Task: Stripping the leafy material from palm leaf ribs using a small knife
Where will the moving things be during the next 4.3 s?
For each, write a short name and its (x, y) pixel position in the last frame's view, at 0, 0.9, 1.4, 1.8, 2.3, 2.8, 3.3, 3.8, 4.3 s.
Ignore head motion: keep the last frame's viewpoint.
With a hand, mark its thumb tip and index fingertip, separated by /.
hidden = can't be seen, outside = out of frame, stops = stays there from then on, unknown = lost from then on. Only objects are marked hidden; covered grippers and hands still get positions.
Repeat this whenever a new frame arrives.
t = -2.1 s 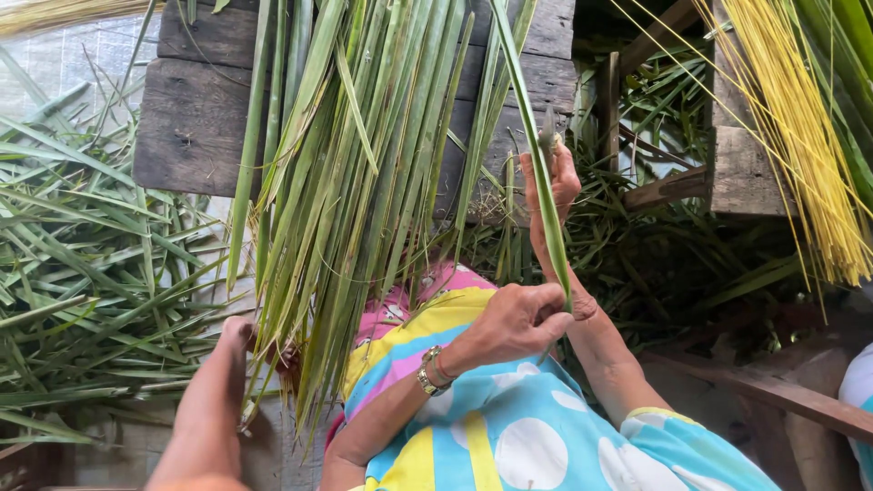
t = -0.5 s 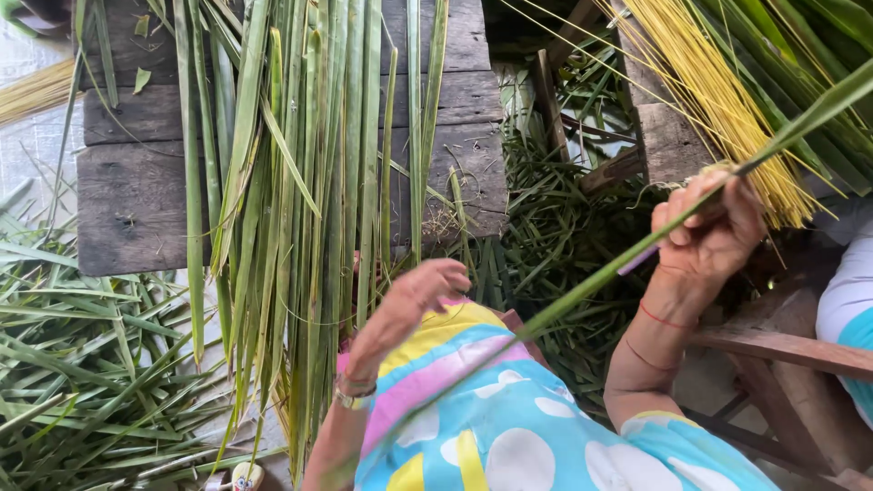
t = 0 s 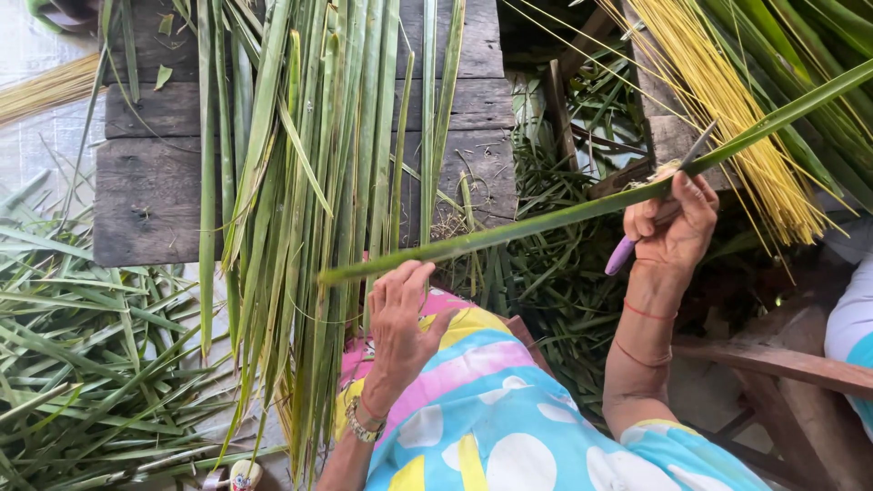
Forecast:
small knife with purple handle: (662, 207) (613, 196) (530, 253) (453, 274) (441, 298) (439, 303) (434, 311) stops
palm leaflet with thin yellow rib: (634, 196) (603, 179) (453, 140) (439, 152) (447, 150) (428, 143) (423, 151) stops
left hand: (454, 306)/(429, 265) (419, 298)/(416, 273) (412, 293)/(418, 281) (412, 314)/(411, 300) (395, 321)/(403, 309) (389, 300)/(400, 292) stops
right hand: (677, 177)/(661, 189) (626, 159)/(605, 170) (518, 213)/(506, 209) (452, 273)/(443, 273) (442, 300)/(437, 306) (444, 307)/(438, 313) (437, 314)/(429, 319) stops

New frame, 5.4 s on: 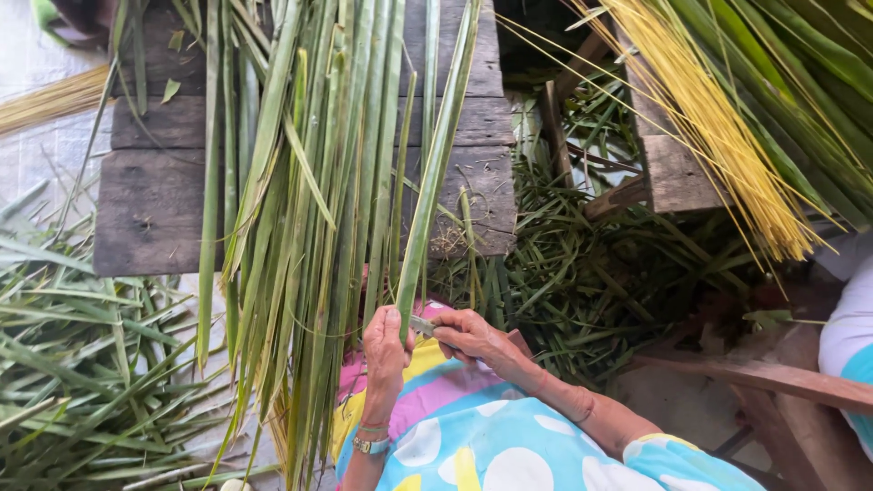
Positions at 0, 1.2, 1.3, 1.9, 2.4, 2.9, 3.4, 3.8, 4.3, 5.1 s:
small knife with purple handle: (435, 331) (440, 336) (438, 337) (432, 336) (426, 321) (427, 292) (449, 259) (479, 242) (487, 234) (578, 188)
palm leaflet with thin yellow rib: (436, 164) (440, 171) (439, 171) (424, 176) (429, 162) (452, 182) (462, 196) (469, 211) (464, 219) (442, 265)
left hand: (392, 311)/(411, 314) (396, 315)/(414, 317) (394, 316)/(415, 318) (391, 314)/(409, 309) (409, 319)/(408, 306) (403, 310)/(419, 305) (385, 346)/(398, 352) (364, 382)/(374, 387) (347, 377)/(353, 390) (274, 411)/(278, 420)
right hand: (436, 333)/(424, 338) (443, 336)/(435, 350) (441, 339)/(431, 349) (434, 337)/(424, 345) (432, 325)/(420, 319) (422, 289)/(420, 289) (438, 248)/(436, 243) (468, 205)/(463, 199) (475, 204)/(470, 197) (586, 140)/(586, 143)

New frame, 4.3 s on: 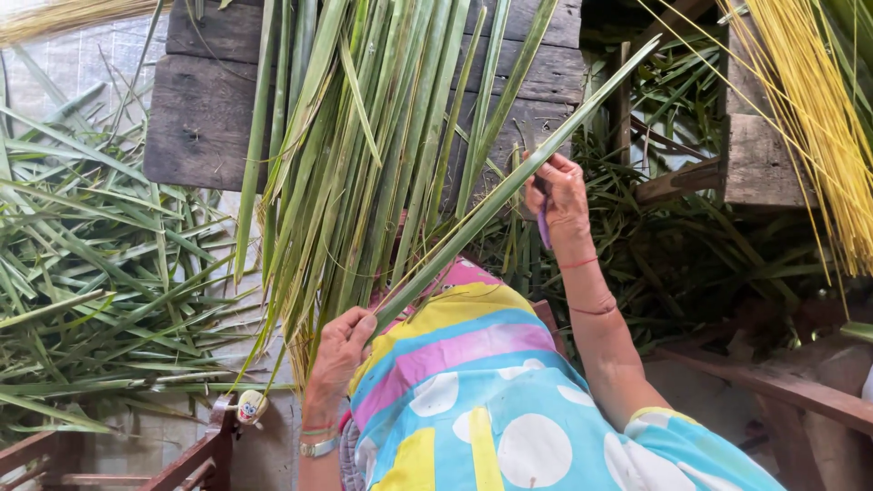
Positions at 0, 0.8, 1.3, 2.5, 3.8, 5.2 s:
small knife with purple handle: (537, 198) (644, 163) (524, 251) (563, 234) (501, 261) (486, 257)
palm leaflet with thin yellow rib: (518, 177) (485, 224) (501, 118) (350, 138) (534, 145) (537, 142)
green palm leaf strip: hidden hidden (484, 202) (567, 225) hidden hidden
left hand: (375, 319)/(379, 332) (301, 338)/(304, 347) (446, 251)/(450, 245) (489, 254)/(498, 264) (475, 255)/(486, 263) (475, 244)/(480, 261)
right hand: (531, 163)/(526, 155) (666, 110)/(665, 113) (507, 225)/(509, 240) (559, 240)/(560, 250) (500, 261)/(489, 235) (486, 257)/(474, 234)

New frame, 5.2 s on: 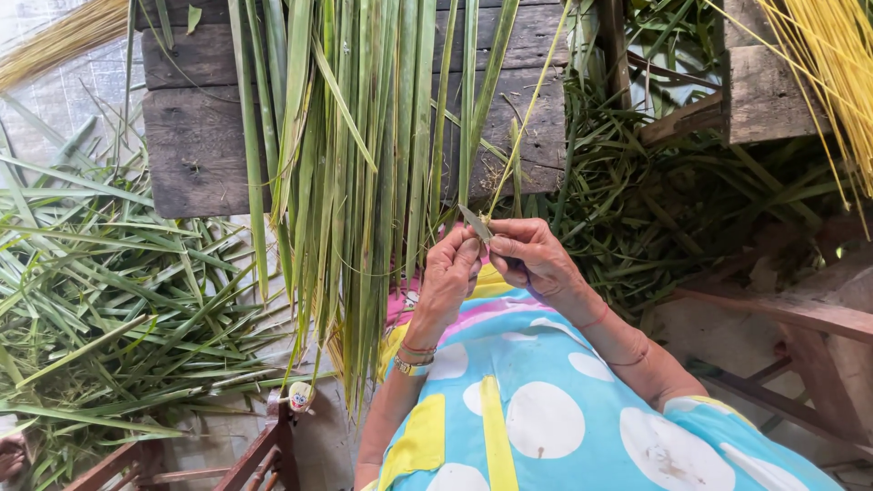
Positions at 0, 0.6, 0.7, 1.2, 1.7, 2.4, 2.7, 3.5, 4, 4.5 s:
small knife with purple handle: (491, 241) (490, 244) (501, 237) (494, 236) (485, 263) (486, 240) (481, 251) (497, 234) (495, 240) (481, 262)
palm leaflet with thin yellow rib: (525, 120) (548, 125) (550, 123) (564, 137) (529, 152) (525, 151) (524, 157) (489, 215) (505, 188) (485, 218)
left hand: (478, 232)/(485, 248) (476, 245)/(482, 262) (475, 252)/(482, 267) (458, 260)/(466, 274) (465, 272)/(468, 288) (456, 273)/(463, 278) (460, 258)/(470, 267) (437, 281)/(447, 288) (443, 280)/(451, 287) (455, 267)/(458, 273)
right hand: (491, 242)/(476, 220) (486, 243)/(482, 237) (494, 235)/(489, 227) (489, 231)/(484, 229) (481, 261)/(470, 254) (482, 234)/(475, 231) (476, 249)/(467, 238) (488, 225)/(483, 221) (488, 232)/(483, 226) (470, 253)/(462, 249)

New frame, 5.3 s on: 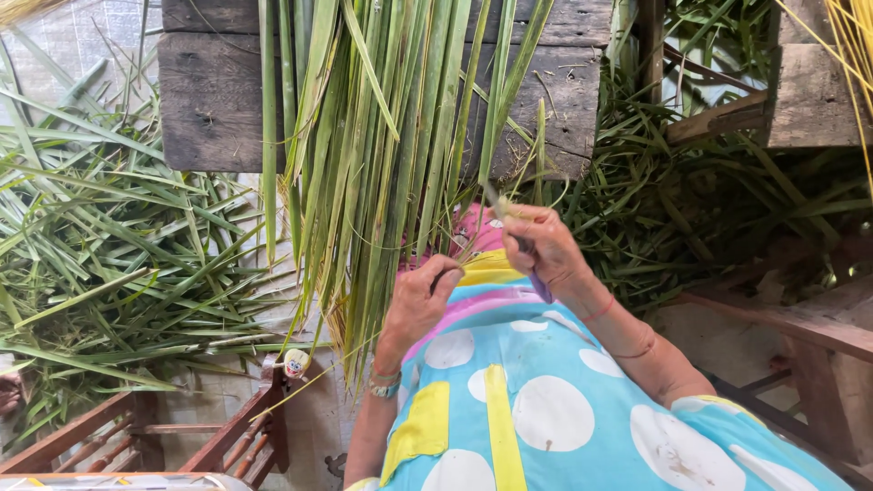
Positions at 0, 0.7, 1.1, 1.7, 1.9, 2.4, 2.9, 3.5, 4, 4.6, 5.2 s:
small knife with purple handle: (513, 232) (540, 226) (486, 242) (490, 225) (558, 187) (544, 199) (536, 218) (488, 269) (515, 251) (514, 252) (544, 218)
palm leaflet with thin yellow rib: (477, 235) (477, 241) (455, 259) (560, 164) (602, 132) (581, 133) (608, 134) (632, 139) (583, 139) (583, 148) (565, 149)
left hand: (454, 273)/(462, 278) (439, 285)/(448, 290) (440, 260)/(448, 266) (455, 249)/(459, 254) (438, 262)/(442, 266) (449, 268)/(459, 267) (453, 257)/(463, 255) (478, 258)/(477, 272) (483, 271)/(486, 283) (470, 278)/(475, 287) (438, 301)/(445, 310)
right hand: (505, 220)/(495, 212) (528, 197)/(514, 186) (485, 246)/(469, 221) (484, 221)/(478, 218) (547, 164)/(538, 159) (531, 183)/(523, 178) (528, 203)/(515, 195) (490, 275)/(471, 241) (510, 250)/(501, 246) (501, 254)/(512, 266) (532, 199)/(519, 187)

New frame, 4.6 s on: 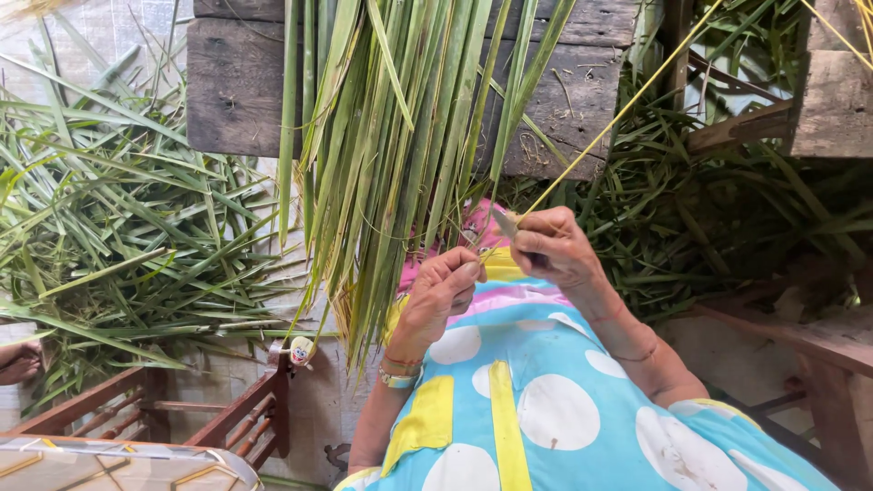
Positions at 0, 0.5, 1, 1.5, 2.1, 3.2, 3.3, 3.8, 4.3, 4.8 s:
small knife with purple handle: (522, 241) (555, 210) (530, 218) (494, 247) (520, 217) (516, 227) (528, 220) (491, 251) (539, 211) (529, 227)
palm leaflet with thin yellow rib: (597, 139) (579, 141) (563, 134) (561, 140) (554, 144) (560, 137) (559, 143) (569, 136) (526, 187) (524, 200)
left hand: (477, 265)/(481, 274) (444, 287)/(450, 297) (478, 253)/(486, 265) (474, 251)/(484, 263) (459, 265)/(470, 277) (486, 241)/(496, 249) (478, 252)/(488, 263) (473, 252)/(483, 263) (445, 280)/(455, 289) (482, 259)/(489, 269)
right hand: (510, 243)/(519, 255) (544, 190)/(532, 178) (523, 203)/(514, 199) (488, 248)/(490, 255) (507, 212)/(502, 220) (509, 222)/(505, 219) (521, 211)/(517, 213) (484, 251)/(489, 259) (528, 192)/(514, 183) (519, 217)/(521, 224)

